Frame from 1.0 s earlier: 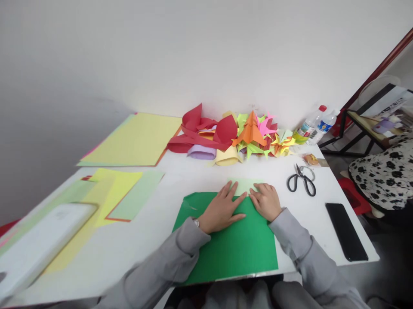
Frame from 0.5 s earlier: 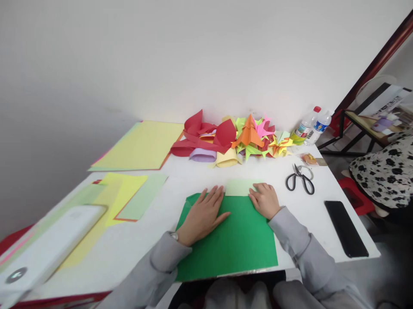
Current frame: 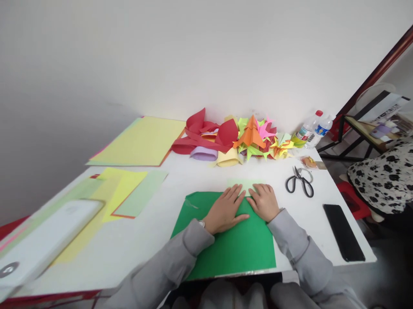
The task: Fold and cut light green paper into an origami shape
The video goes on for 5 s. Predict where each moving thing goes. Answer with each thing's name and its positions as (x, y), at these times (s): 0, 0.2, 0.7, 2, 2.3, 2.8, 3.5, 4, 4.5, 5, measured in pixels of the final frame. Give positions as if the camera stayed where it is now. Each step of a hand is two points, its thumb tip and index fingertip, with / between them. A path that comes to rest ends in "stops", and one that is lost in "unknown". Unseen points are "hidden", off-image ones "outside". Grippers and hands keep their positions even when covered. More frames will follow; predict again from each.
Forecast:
left hand: (248, 217)/(246, 192) (248, 218)/(246, 193) (248, 217)/(246, 192) (228, 214)/(232, 196) (233, 193)/(230, 183) (240, 185)/(235, 170) (239, 184)/(235, 175) (245, 189)/(243, 181) (246, 189)/(243, 182) (251, 191)/(245, 185)
right hand: (247, 199)/(247, 191) (244, 203)/(244, 193) (258, 199)/(257, 199) (261, 197)/(261, 200) (261, 196)/(260, 199) (260, 186)/(263, 179) (264, 179)/(265, 188) (267, 179)/(267, 188) stops

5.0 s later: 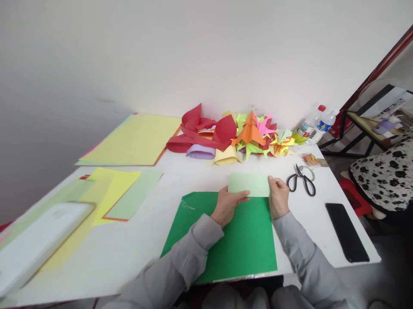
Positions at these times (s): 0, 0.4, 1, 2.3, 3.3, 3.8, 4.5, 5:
small folded light green paper: (249, 185) (249, 183) (249, 185) (241, 178) (246, 179) (249, 180) stops
left hand: (251, 191)/(245, 184) (251, 194)/(245, 184) (256, 197)/(251, 194) (248, 188)/(242, 191) (251, 189)/(245, 196) (249, 189)/(239, 197) stops
right hand: (270, 178)/(268, 185) (270, 178)/(269, 184) (269, 178)/(269, 185) (256, 188)/(265, 193) (252, 189)/(254, 192) (256, 187)/(258, 189) (250, 191)/(252, 198) (252, 191)/(255, 200)

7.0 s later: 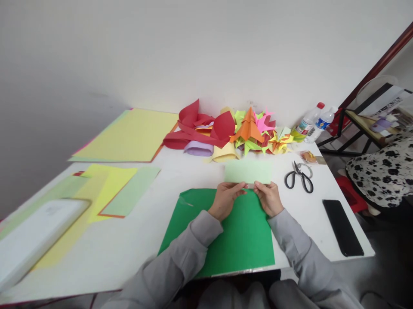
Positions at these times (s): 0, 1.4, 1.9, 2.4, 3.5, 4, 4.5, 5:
small folded light green paper: (248, 173) (242, 180) (241, 180) (239, 180) (244, 170) (244, 165) (252, 172) (257, 171)
left hand: (246, 184)/(245, 185) (248, 186)/(244, 177) (247, 185)/(242, 175) (258, 192)/(254, 187) (258, 191)/(251, 194) (253, 187)/(247, 191) (250, 192)/(243, 194) (250, 189)/(246, 190)
right hand: (255, 183)/(257, 185) (264, 179)/(265, 184) (264, 178)/(264, 184) (261, 179)/(260, 185) (264, 177)/(264, 185) (264, 178)/(264, 182) (252, 189)/(257, 193) (252, 188)/(258, 192)

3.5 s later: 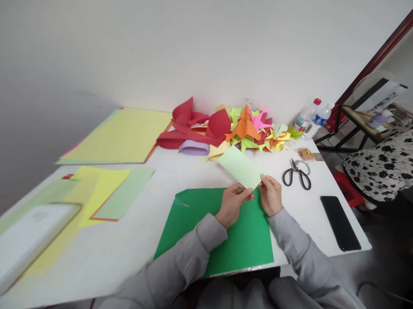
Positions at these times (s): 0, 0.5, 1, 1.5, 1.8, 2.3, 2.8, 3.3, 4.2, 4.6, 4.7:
small folded light green paper: (241, 168) (241, 164) (249, 170) (254, 169) (253, 170) (252, 171) (251, 172) (249, 174) (243, 177) (246, 182) (246, 183)
left hand: (255, 190)/(248, 193) (250, 186)/(244, 190) (247, 191)/(240, 193) (247, 187)/(244, 189) (247, 188)/(243, 189) (246, 188)/(241, 186) (244, 185)/(240, 183) (244, 185)/(239, 182) (237, 179)/(235, 178) (241, 183)/(238, 181) (242, 184)/(239, 182)
right hand: (261, 176)/(262, 183) (261, 176)/(261, 180) (249, 187)/(255, 191) (250, 187)/(255, 191) (249, 188)/(254, 191) (248, 189)/(252, 190) (248, 190)/(250, 189) (247, 191)/(248, 190) (251, 184)/(250, 195) (248, 192)/(247, 185) (247, 195)/(246, 188)

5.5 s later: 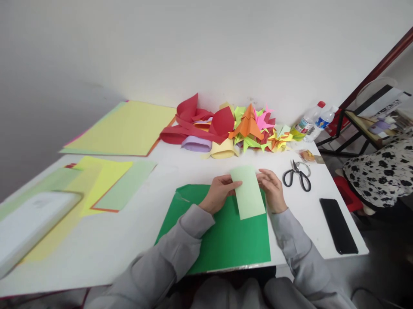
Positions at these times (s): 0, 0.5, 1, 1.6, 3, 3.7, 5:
small folded light green paper: (247, 191) (251, 201) (254, 200) (250, 196) (249, 185) (253, 174) (255, 179)
left hand: (243, 183)/(244, 180) (249, 191)/(248, 189) (253, 194)/(251, 196) (244, 181)/(234, 193) (246, 185)/(246, 186) (246, 187)/(248, 188) (249, 187)/(243, 191)
right hand: (260, 182)/(258, 174) (258, 179)/(258, 182) (259, 178)/(260, 181) (248, 186)/(247, 186) (253, 185)/(251, 183) (257, 181)/(254, 180) (259, 180)/(258, 174)

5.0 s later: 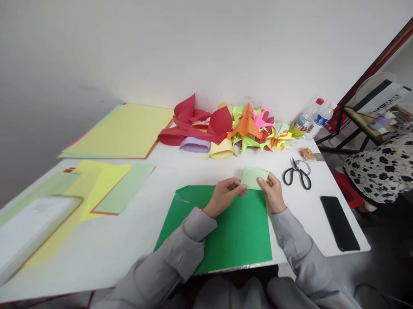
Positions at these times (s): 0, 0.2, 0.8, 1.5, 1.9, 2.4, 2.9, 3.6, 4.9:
small folded light green paper: (254, 179) (253, 177) (255, 191) (251, 187) (251, 194) (252, 182) (251, 200) (252, 199) (249, 192)
left hand: (248, 187)/(242, 191) (247, 185)/(242, 192) (250, 189)/(244, 197) (243, 184)/(245, 184) (240, 185)/(243, 184) (245, 184)/(246, 186) (250, 196)/(245, 200) (249, 191)/(245, 198) (245, 187)/(244, 187)
right hand: (259, 179)/(258, 173) (261, 178)/(262, 173) (264, 177)/(264, 185) (254, 187)/(252, 186) (255, 189)/(254, 186) (257, 186)/(252, 185) (251, 190)/(250, 188) (253, 186)/(253, 186) (254, 186)/(253, 184)

